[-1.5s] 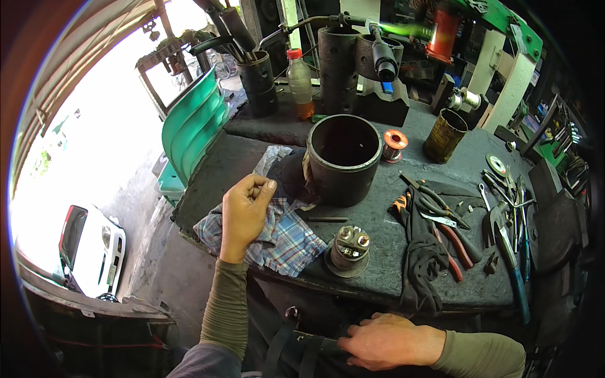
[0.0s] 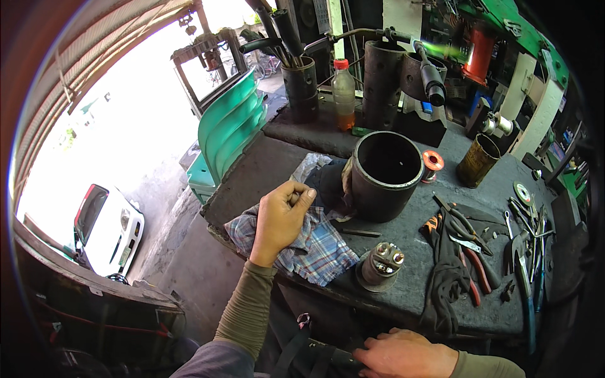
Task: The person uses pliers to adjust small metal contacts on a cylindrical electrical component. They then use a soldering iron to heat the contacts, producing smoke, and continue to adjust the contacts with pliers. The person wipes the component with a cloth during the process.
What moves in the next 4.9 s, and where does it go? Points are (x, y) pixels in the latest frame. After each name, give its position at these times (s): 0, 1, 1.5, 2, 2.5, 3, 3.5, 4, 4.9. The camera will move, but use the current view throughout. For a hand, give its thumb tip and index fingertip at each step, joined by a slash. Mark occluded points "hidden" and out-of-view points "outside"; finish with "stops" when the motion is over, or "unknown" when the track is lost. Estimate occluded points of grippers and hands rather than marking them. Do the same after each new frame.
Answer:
needle-nose pliers with black and orange handles: (467, 231) (467, 231) (467, 231) (467, 231) (467, 231) (467, 231) (467, 231) (462, 226) (512, 249)
left hand: (312, 192)/(308, 196) (310, 192)/(306, 197) (311, 192)/(307, 197) (310, 192)/(305, 196) (301, 190)/(298, 196) (301, 187)/(298, 194) (305, 189)/(302, 196) (314, 192)/(310, 197) (315, 192)/(310, 197)
right hand: (363, 374)/(366, 360) (362, 374)/(368, 361) (363, 373)/(367, 359) (364, 373)/(368, 360) (358, 368)/(363, 356) (357, 375)/(361, 359) (373, 356)/(382, 339) (452, 233)/(460, 205) (504, 262)/(516, 258)

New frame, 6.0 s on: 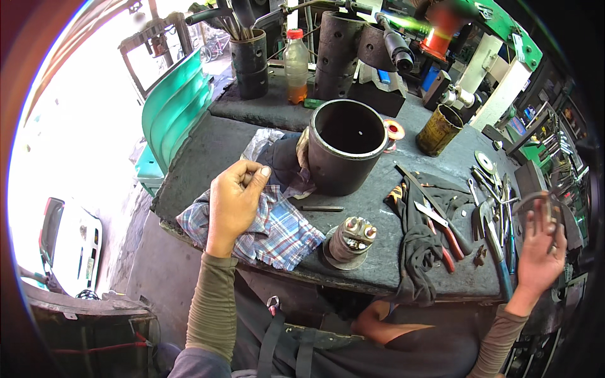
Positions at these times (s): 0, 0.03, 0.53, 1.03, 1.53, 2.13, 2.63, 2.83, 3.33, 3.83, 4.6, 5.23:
needle-nose pliers with black and orange handles: (543, 204) (548, 204) (525, 208) (420, 252) (411, 261) (408, 259) (406, 261) (403, 259) (399, 260) (397, 261) (403, 263) (405, 266)
left hand: (267, 169)/(263, 176) (266, 169)/(262, 176) (265, 165)/(262, 170) (266, 166)/(263, 172) (260, 160)/(255, 164) (361, 263)/(341, 211) (356, 255)/(344, 216) (351, 253)/(341, 214) (354, 256)/(338, 217) (352, 256)/(338, 216) (350, 257)/(340, 216) (354, 259)/(343, 218)
right hand: (556, 230)/(549, 227) (564, 233)/(557, 231) (535, 220)/(521, 230) (411, 281)/(427, 268) (413, 290)/(426, 267) (412, 284)/(424, 267) (418, 283)/(426, 268) (416, 281)/(429, 268) (414, 281)/(428, 264) (415, 285)/(426, 269) (424, 278)/(431, 263) (421, 280)/(435, 263)

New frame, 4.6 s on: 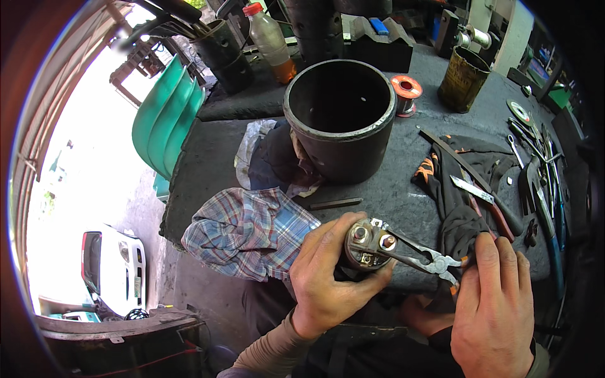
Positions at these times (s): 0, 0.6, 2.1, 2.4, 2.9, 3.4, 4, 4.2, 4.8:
needle-nose pliers with black and orange handles: (441, 266) (445, 266) (476, 272) (470, 269) (473, 254) (472, 241) (447, 328) (461, 314) (451, 335)
cylindrical metal solenoid with terminals: (367, 247) (371, 248) (390, 254) (387, 254) (387, 252) (387, 252) (368, 239) stops
left hand: (377, 261)/(357, 215) (382, 264)/(361, 217) (392, 274)/(370, 220) (389, 273)/(369, 219) (390, 277)/(369, 219) (394, 274)/(372, 222) (382, 262)/(353, 211) (370, 306)/(326, 248) (442, 328)/(442, 278)
right hand: (467, 287)/(476, 266) (463, 286)/(480, 264) (491, 277)/(493, 263) (490, 268)/(492, 262) (494, 259)/(503, 240) (491, 242)/(493, 228) (434, 351)/(441, 341) (452, 340)/(479, 325) unknown

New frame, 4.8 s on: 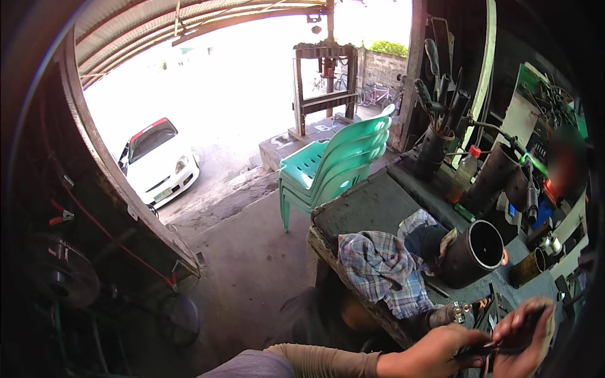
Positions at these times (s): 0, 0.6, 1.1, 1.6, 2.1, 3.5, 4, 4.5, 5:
needle-nose pliers with black and orange handles: (492, 347) (512, 289) (498, 289) (498, 289) (497, 290) (495, 295) (496, 291) (495, 290) (496, 286)
left hand: (474, 361)/(487, 335) (454, 338)/(459, 298) (455, 339)/(455, 304) (454, 339)/(455, 303) stops
right hand: (548, 320)/(534, 294) (568, 257)/(545, 259) (557, 263)/(531, 257) (553, 273)/(531, 261) (551, 273)/(531, 260) (528, 278)/(540, 244) (530, 273)/(538, 243) (529, 276)/(536, 242) (527, 271)/(531, 242)

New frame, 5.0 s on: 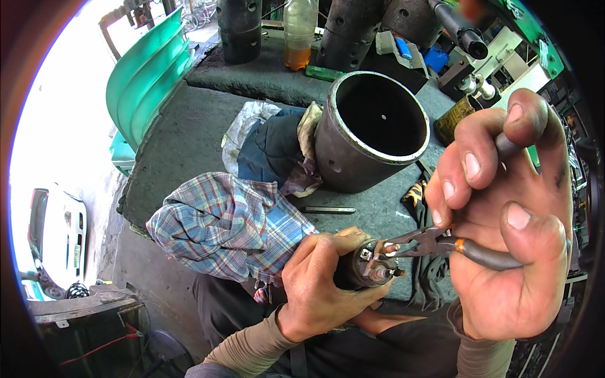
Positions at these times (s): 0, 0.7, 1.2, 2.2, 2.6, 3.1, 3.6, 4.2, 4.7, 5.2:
needle-nose pliers with black and orange handles: (438, 241) (450, 231) (453, 279) (422, 281) (428, 274) (428, 271) (427, 276) (428, 273) (433, 269) (433, 270)
right hand: (534, 219)/(498, 103) (533, 198)/(512, 121) (559, 295)/(558, 197) (532, 347)/(542, 212) (530, 309)/(534, 191) (527, 311)/(535, 195) (521, 326)/(541, 207) (531, 317)/(550, 129) (547, 290)/(539, 125) (551, 294)/(538, 126)

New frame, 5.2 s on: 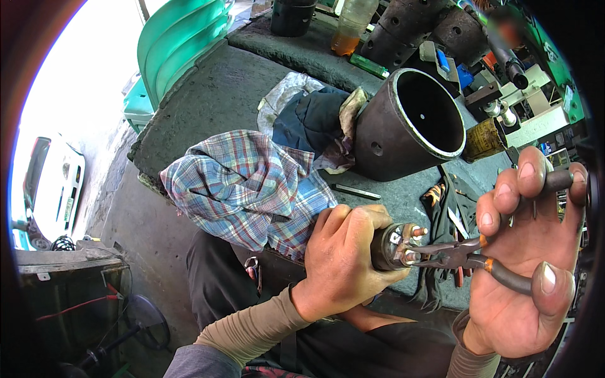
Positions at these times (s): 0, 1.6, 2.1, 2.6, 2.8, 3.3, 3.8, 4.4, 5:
needle-nose pliers with black and orange handles: (463, 255) (465, 263) (474, 266) (481, 259) (519, 227) (462, 310) (487, 262) (434, 196) hidden
cylindrical metal solenoid with terminals: (394, 248) (391, 250) (390, 244) (387, 246) (385, 245) (378, 235) (392, 246) stops
left hand: (391, 265)/(385, 221) (391, 263)/(385, 222) (395, 258)/(385, 223) (400, 257)/(382, 219) (398, 257)/(379, 219) (392, 264)/(380, 192) (374, 43)/(361, 27) outside outside
right hand: (561, 277)/(557, 152) (544, 257)/(548, 174) (548, 255)/(556, 198) (558, 219)/(547, 123) unknown

